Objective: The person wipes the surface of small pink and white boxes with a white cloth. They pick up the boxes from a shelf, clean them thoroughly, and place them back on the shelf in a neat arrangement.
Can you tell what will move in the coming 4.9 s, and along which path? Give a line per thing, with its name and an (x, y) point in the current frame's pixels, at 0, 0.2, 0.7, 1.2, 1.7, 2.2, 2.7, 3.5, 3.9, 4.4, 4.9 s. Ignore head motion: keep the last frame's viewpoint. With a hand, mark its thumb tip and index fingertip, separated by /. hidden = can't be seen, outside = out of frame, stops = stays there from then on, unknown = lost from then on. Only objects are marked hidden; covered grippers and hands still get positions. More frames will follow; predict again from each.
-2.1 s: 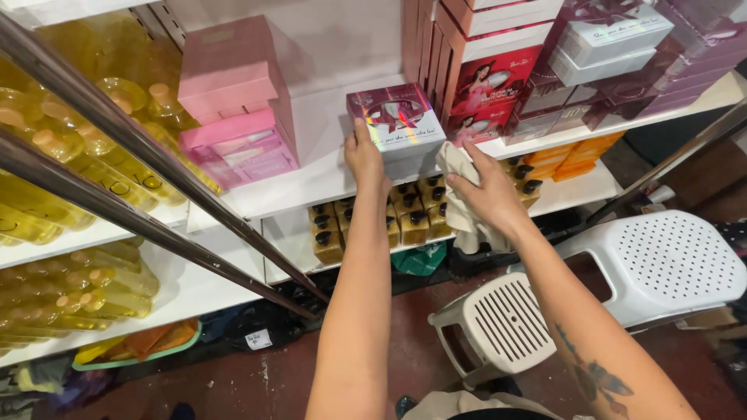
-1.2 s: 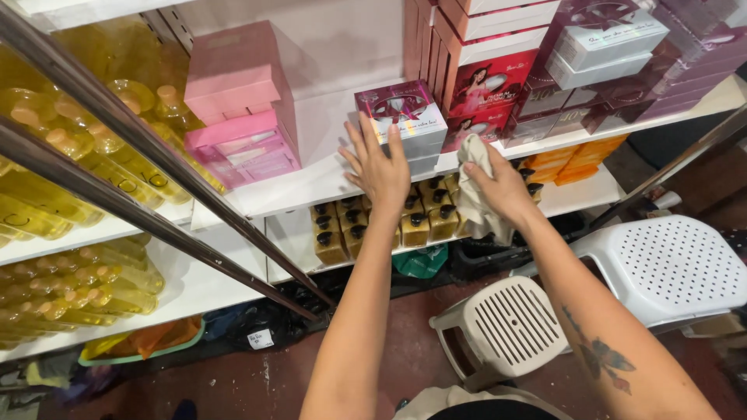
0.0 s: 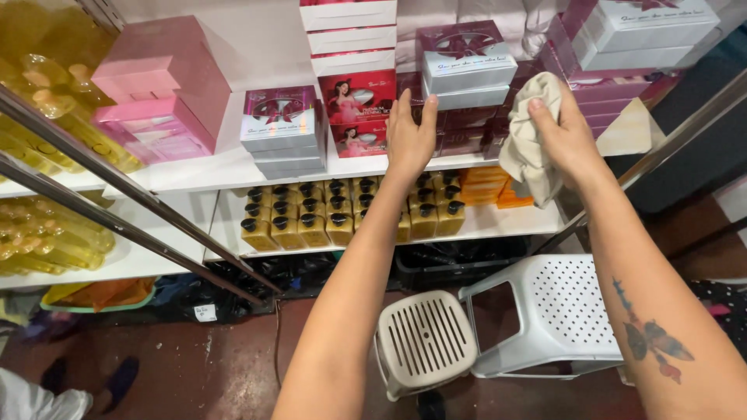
white cloth: (529, 140) (514, 148) (500, 140) (505, 183) (514, 213) (389, 220) (367, 245) (418, 281) (424, 309) (462, 240) (391, 255)
shiny pink and white box: (466, 54) (466, 54) (474, 56) (474, 97) (428, 208) (379, 243) (377, 246) (377, 242) (392, 255) (395, 248) (401, 253)
left hand: (435, 97)/(404, 88) (440, 88)/(406, 83) (450, 72)/(421, 76) (444, 115)/(441, 114) (381, 197)/(408, 196) (351, 236)/(372, 228) (341, 236)/(368, 235) (341, 232)/(365, 230) (358, 237)/(382, 239) (358, 232)/(379, 233) (365, 239)/(390, 237)
right hand: (536, 100)/(541, 80) (511, 104)/(540, 67) (496, 96)/(508, 66) (512, 143)/(520, 113) (508, 187)/(516, 160) (356, 250)/(366, 212) (341, 280)/(347, 246) (428, 211)/(397, 214) (430, 255)/(410, 256) (453, 229)/(467, 217) (350, 260)/(369, 219)

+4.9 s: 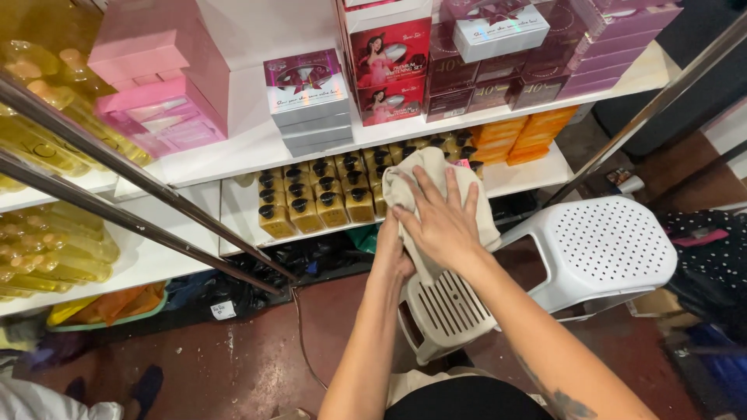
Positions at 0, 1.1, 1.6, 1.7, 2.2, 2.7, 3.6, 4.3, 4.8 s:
white cloth: (434, 204) (448, 208) (423, 207) (423, 193) (441, 188) (458, 164) (405, 186) (406, 200) (479, 180)
shiny pink and white box: (438, 204) (396, 194) (402, 200) (417, 192) (410, 201) (419, 193) (414, 186) (411, 187) (384, 182)
left hand: (399, 196)/(420, 193) (352, 190)/(381, 188) (388, 192)/(397, 189) (387, 196)/(397, 187) (385, 192)/(397, 187) (404, 191)/(413, 189) (377, 195)/(385, 185) (363, 193)/(386, 187) (338, 186)/(369, 187)
right hand: (395, 214)/(406, 173) (458, 234)/(441, 193) (414, 191)/(421, 157) (384, 231)/(398, 184) (421, 155)/(435, 131) (450, 126)/(461, 127) (378, 185)/(387, 154) (389, 229)/(395, 192) (478, 196)/(475, 160)

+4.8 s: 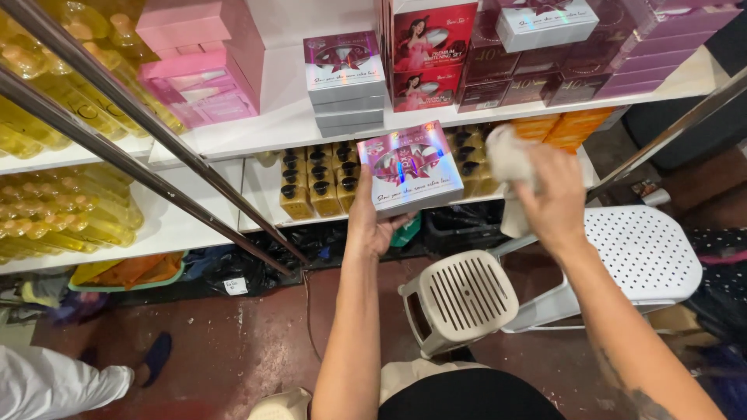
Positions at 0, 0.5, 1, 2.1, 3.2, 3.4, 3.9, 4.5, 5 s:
white cloth: (510, 173) (435, 172) (447, 173) (469, 190) (442, 176) (475, 178) (481, 179) (447, 199) (476, 188)
shiny pink and white box: (410, 169) (438, 171) (429, 182) (433, 175) (435, 176) (440, 180) (445, 195) (445, 177) (394, 152)
left hand: (364, 170)/(393, 173) (391, 183)/(403, 173) (403, 177)/(417, 176) (398, 171)/(412, 173) (409, 179)/(413, 174) (421, 177)/(423, 176) (420, 177)/(434, 176) (397, 167)/(441, 173) (337, 146)/(372, 150)
right hand: (507, 190)/(509, 151) (410, 203)/(412, 161) (421, 153)/(439, 121) (465, 161)/(477, 142) (424, 171)/(437, 133) (456, 144)/(471, 122) (472, 161)/(482, 135) (452, 242)/(437, 195) (481, 169)/(478, 153)

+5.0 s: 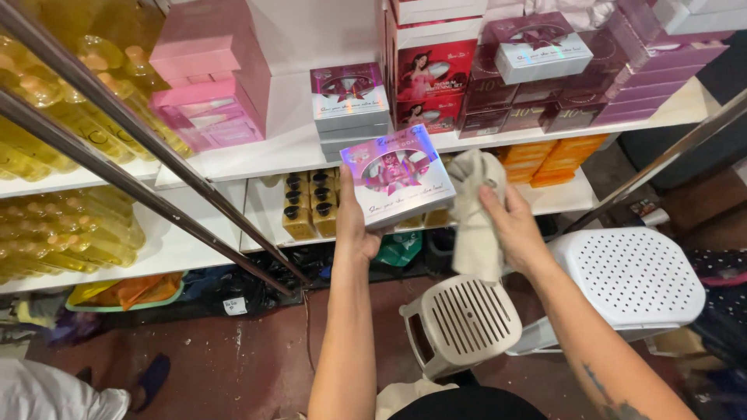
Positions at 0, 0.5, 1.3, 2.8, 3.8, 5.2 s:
white cloth: (476, 212) (408, 169) (403, 148) (596, 132) (606, 107) (527, 200)
shiny pink and white box: (397, 176) (360, 122) (350, 80) (357, 79) stops
shiny pink and white box: (538, 47) (538, 47) (538, 47) (538, 47) (542, 60) (501, 184)
left hand: (341, 170)/(375, 173) (333, 137)/(327, 136) (313, 86)/(310, 95) (530, 95)/(495, 72) (515, 61)/(509, 83) (467, 181)/(489, 175)
right hand: (481, 194)/(478, 178) (399, 139)/(408, 121) (390, 117)/(399, 106) (620, 90)/(604, 84) (644, 53)/(611, 56) (484, 198)/(493, 155)

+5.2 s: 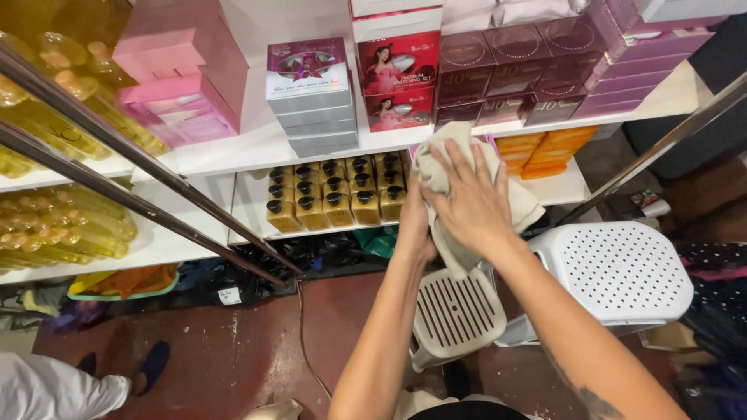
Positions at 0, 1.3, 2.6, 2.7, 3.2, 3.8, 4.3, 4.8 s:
white cloth: (467, 192) (462, 192) (468, 213) (475, 214) (468, 251) (533, 197) (438, 190) (444, 197)
shiny pink and white box: (455, 175) (423, 193) (427, 196) (436, 197) (449, 186) (418, 182) (434, 183) (441, 190)
left hand: (414, 173)/(442, 165) (390, 175)/(414, 181) (384, 182)/(405, 180) (394, 181)/(406, 180) (397, 177)/(419, 171) (369, 169)/(390, 168) (388, 179)/(418, 177) (394, 183)/(423, 179)
right hand: (422, 191)/(434, 146) (451, 182)/(453, 160) (457, 171)/(461, 161) (482, 165)/(476, 162) (472, 200)/(452, 186) (571, 163)/(527, 148) (395, 190)/(402, 142) (400, 197)/(413, 153)

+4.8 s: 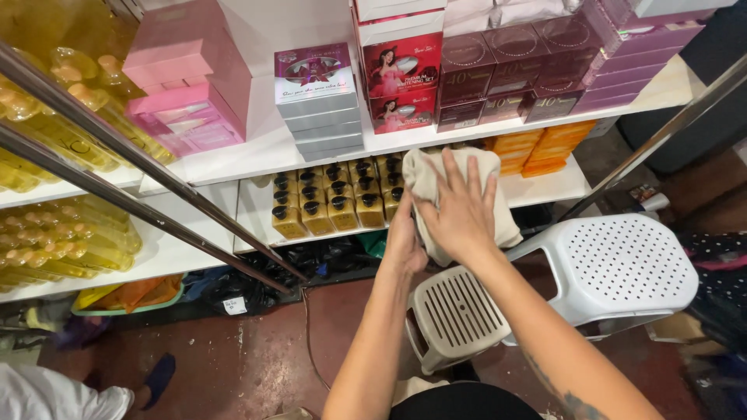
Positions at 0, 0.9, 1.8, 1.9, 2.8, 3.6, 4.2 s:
white cloth: (459, 198) (504, 192) (464, 149) (482, 110) (476, 58) stops
shiny pink and white box: (321, 119) (321, 119) (321, 119) (321, 119) (321, 119) (341, 128) hidden
shiny pink and white box: (314, 76) (314, 76) (314, 76) (314, 76) (314, 76) (301, 92) hidden
shiny pink and white box: (453, 192) (407, 187) (321, 115) (315, 94) (348, 66) (345, 77) (348, 94)
left hand: (408, 187)/(435, 182) (351, 180)/(385, 178) (268, 112)/(290, 109) (260, 87)/(282, 88) (311, 55)/(289, 71) (312, 76)/(329, 91) (315, 100)/(300, 82)
right hand: (417, 199)/(428, 156) (495, 193)/(513, 167) (469, 139)/(479, 108) (485, 104)/(508, 71) (439, 47)/(441, 73) (360, 87)/(377, 97) (370, 119)/(367, 109)

